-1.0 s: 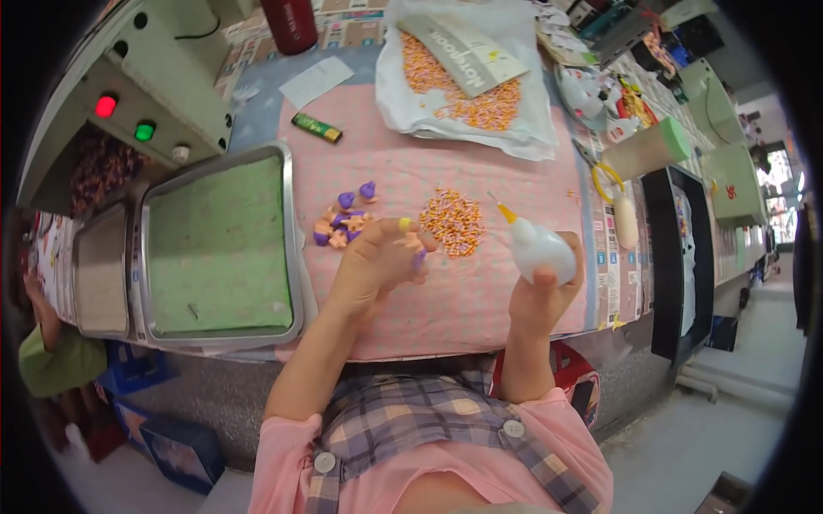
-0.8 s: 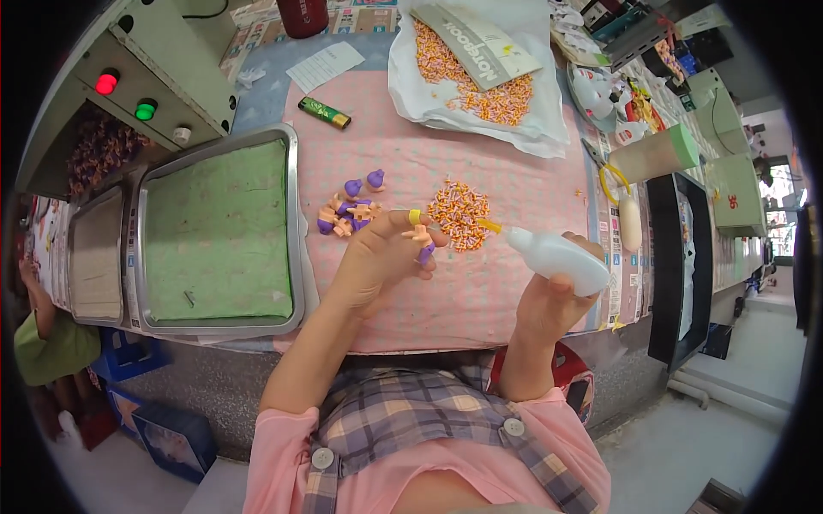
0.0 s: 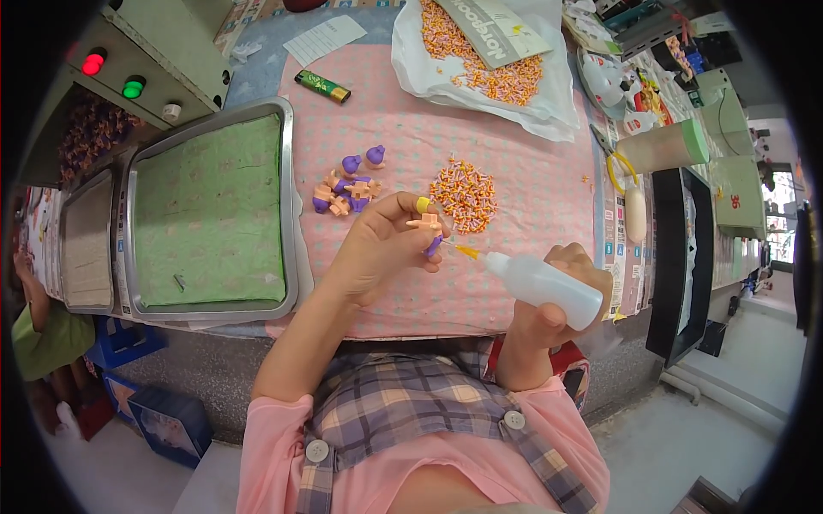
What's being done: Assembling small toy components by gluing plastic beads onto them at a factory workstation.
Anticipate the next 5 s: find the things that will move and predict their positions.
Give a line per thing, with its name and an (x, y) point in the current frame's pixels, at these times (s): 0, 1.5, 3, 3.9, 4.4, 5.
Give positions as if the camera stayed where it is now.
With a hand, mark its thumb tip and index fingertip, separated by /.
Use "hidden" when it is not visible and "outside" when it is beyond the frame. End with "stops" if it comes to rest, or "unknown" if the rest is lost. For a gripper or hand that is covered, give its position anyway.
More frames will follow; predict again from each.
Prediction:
white glue bottle with yellow nozzle: (548, 288) (548, 286) (615, 227) (614, 225) (614, 227) (575, 272)
small purple and peach toy figure: (431, 234) (432, 236) (431, 234) (419, 266) (421, 275) (424, 280)
left hand: (433, 230)/(434, 208) (434, 228)/(431, 216) (432, 229)/(433, 212) (423, 276)/(402, 246) (425, 283)/(405, 257) (417, 277)/(419, 249)
right hand: (544, 321)/(567, 266) (540, 317)/(566, 266) (615, 224)/(631, 214) (545, 238)/(548, 233) (608, 229)/(628, 220) (578, 287)/(583, 253)

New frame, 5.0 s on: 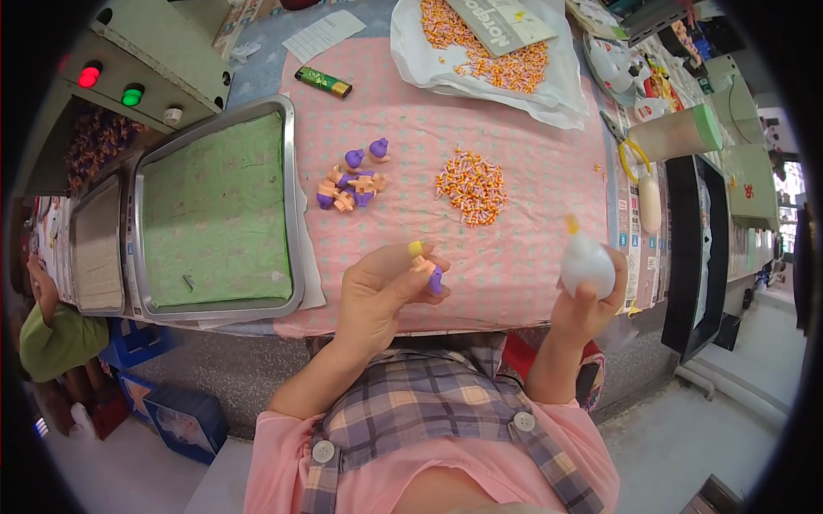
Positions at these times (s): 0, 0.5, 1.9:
white glue bottle with yellow nozzle: (586, 265) (550, 321) (537, 320)
right hand: (590, 280)/(595, 245) (546, 357)/(567, 294) (525, 354)/(553, 299)

